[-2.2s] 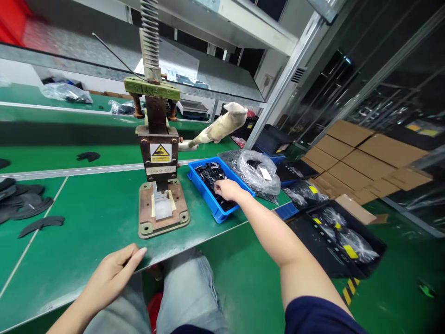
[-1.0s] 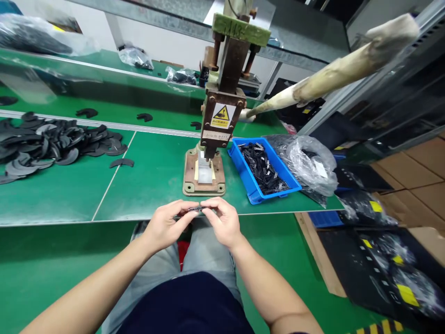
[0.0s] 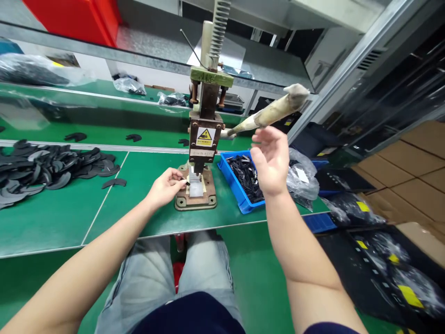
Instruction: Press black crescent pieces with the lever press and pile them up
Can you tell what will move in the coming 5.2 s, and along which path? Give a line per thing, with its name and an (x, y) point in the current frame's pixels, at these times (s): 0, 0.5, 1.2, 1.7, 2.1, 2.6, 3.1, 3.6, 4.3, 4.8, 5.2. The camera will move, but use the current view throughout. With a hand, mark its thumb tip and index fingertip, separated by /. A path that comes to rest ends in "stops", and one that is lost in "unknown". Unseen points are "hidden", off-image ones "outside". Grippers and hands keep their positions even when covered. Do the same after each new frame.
tape-wrapped press lever: (268, 115) (263, 144) (238, 168) stops
small black plastic strip: (185, 183) (197, 179) stops
black crescent piece: (114, 183) (114, 183) (114, 180) (156, 182) (171, 179) (190, 176) (191, 180) (194, 178) stops
black crescent piece: hidden hidden hidden hidden hidden hidden hidden (113, 160) (141, 168) (188, 174) (181, 174)
left hand: (188, 180)/(182, 177) (191, 179)/(195, 181) (119, 184)/(121, 177) (153, 185)/(157, 182) (175, 175)/(168, 179) (199, 176)/(192, 175) (199, 176)/(196, 175) (128, 165)/(124, 161) (146, 176)/(136, 176) (194, 174)/(187, 175) (187, 172)/(183, 176)
right hand: (253, 148)/(263, 128) (245, 139)/(244, 144) (233, 179)/(234, 185) (233, 180)/(234, 184) (234, 180)/(234, 184) (232, 182)/(234, 185) (235, 184)/(234, 189) stops

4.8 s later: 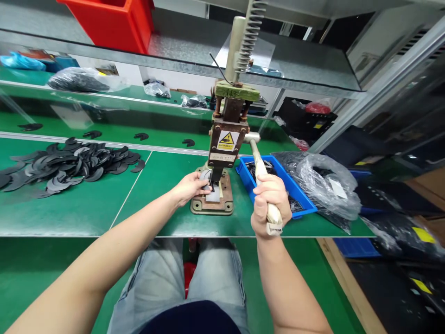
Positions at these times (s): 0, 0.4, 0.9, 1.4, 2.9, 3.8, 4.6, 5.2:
tape-wrapped press lever: (264, 181) (265, 181) (264, 181) (264, 181) (310, 116) stops
small black plastic strip: (213, 185) (213, 185) (213, 185) (213, 185) (201, 218) (203, 224) (256, 161) hidden
black crescent piece: (211, 185) (211, 185) (211, 185) (211, 185) (200, 219) (204, 232) (254, 164) hidden
black crescent piece: (205, 178) (198, 178) (204, 180) (204, 181) (179, 225) (188, 243) (250, 163) hidden
left hand: (212, 179)/(204, 180) (204, 176)/(201, 180) (210, 181)/(200, 182) (210, 182)/(203, 183) (196, 219)/(185, 220) (201, 219)/(192, 224) (193, 213)/(189, 219) (191, 212)/(189, 219)
right hand: (257, 198)/(258, 201) (258, 197)/(258, 201) (259, 198)/(258, 201) (260, 197)/(259, 201) (197, 223)/(197, 220) (209, 234)/(205, 228) (261, 160)/(257, 160) (266, 154)/(265, 154)

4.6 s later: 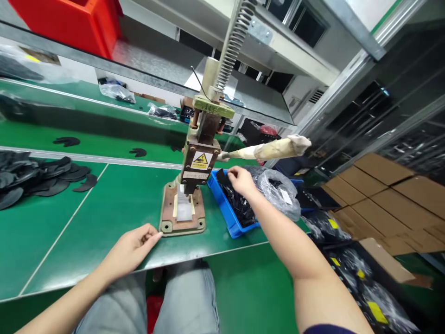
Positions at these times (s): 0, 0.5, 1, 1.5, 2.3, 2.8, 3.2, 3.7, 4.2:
small black plastic strip: hidden hidden hidden hidden (241, 199) (211, 220) (167, 264) (168, 268) (172, 270)
left hand: (161, 235)/(156, 242) (158, 233)/(155, 241) (176, 156)/(175, 147) (185, 159)/(185, 156) (132, 221)/(133, 209) (113, 236)/(115, 230) (162, 268)/(166, 258) (162, 274)/(166, 265) (162, 278)/(167, 273)
right hand: (229, 174)/(226, 173) (232, 167)/(231, 167) (252, 197)/(251, 194) (250, 213)/(252, 206) (243, 201)/(241, 201) (217, 213)/(217, 216) (174, 247)/(177, 252) (177, 249)/(176, 258) (177, 252)/(177, 259)

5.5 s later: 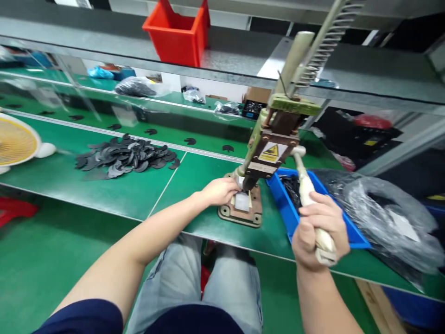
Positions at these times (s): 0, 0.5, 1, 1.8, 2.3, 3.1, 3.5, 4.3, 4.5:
tape-wrapped press lever: (311, 202) (315, 208) (315, 207) (316, 211) (312, 204) (308, 202) (306, 202) stops
bunch of black crescent pieces: hidden (160, 159) (166, 170) (179, 182) (178, 185) stops
black crescent piece: hidden hidden hidden hidden hidden (197, 201) (214, 194) (241, 191) (244, 191)
left hand: (237, 192)/(241, 193) (179, 153)/(174, 149) (187, 171)/(184, 165) (181, 155)/(173, 151) (195, 181)/(195, 176) (195, 206)/(195, 196) (216, 201)/(204, 198) (238, 191)/(228, 192) (243, 191)/(234, 191)

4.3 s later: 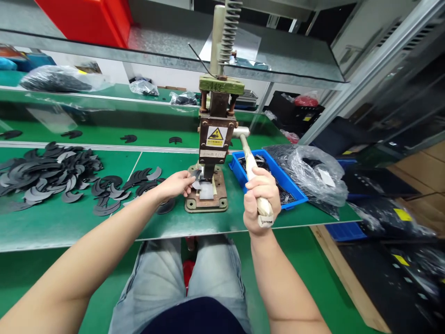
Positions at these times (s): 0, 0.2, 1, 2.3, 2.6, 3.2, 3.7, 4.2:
black crescent piece: (166, 206) (166, 206) (166, 206) (172, 213) (163, 215) (175, 199) (190, 183) (196, 178)
left hand: (200, 179)/(191, 182) (205, 178)/(197, 180) (208, 180)/(200, 180) (163, 219)/(173, 214) (163, 219)/(163, 212) (169, 201)/(174, 202) (190, 180)/(185, 182) (200, 178)/(193, 179)

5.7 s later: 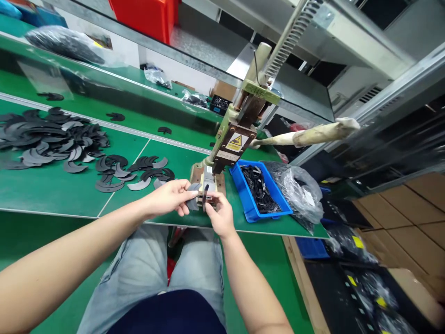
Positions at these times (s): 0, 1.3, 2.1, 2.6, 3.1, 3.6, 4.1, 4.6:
small black plastic strip: (205, 196) (215, 208) (227, 203) (247, 169) hidden hidden hidden hidden
black crescent piece: (205, 197) (216, 215) (226, 207) (245, 170) hidden hidden hidden hidden
black crescent piece: (194, 195) (206, 214) (219, 206) (240, 170) hidden hidden hidden hidden
small black plastic strip: hidden hidden hidden hidden hidden hidden (263, 191) (245, 201)
left hand: (203, 194)/(189, 196) (207, 197)/(197, 203) (188, 181)/(191, 191) (194, 204)/(186, 210) (194, 205)/(187, 209) (192, 200)/(183, 206) (192, 201)/(184, 207) (196, 205)/(194, 204)
right hand: (204, 204)/(206, 196) (220, 217)/(218, 213) (233, 207)/(229, 204) (251, 169)/(247, 167) unknown

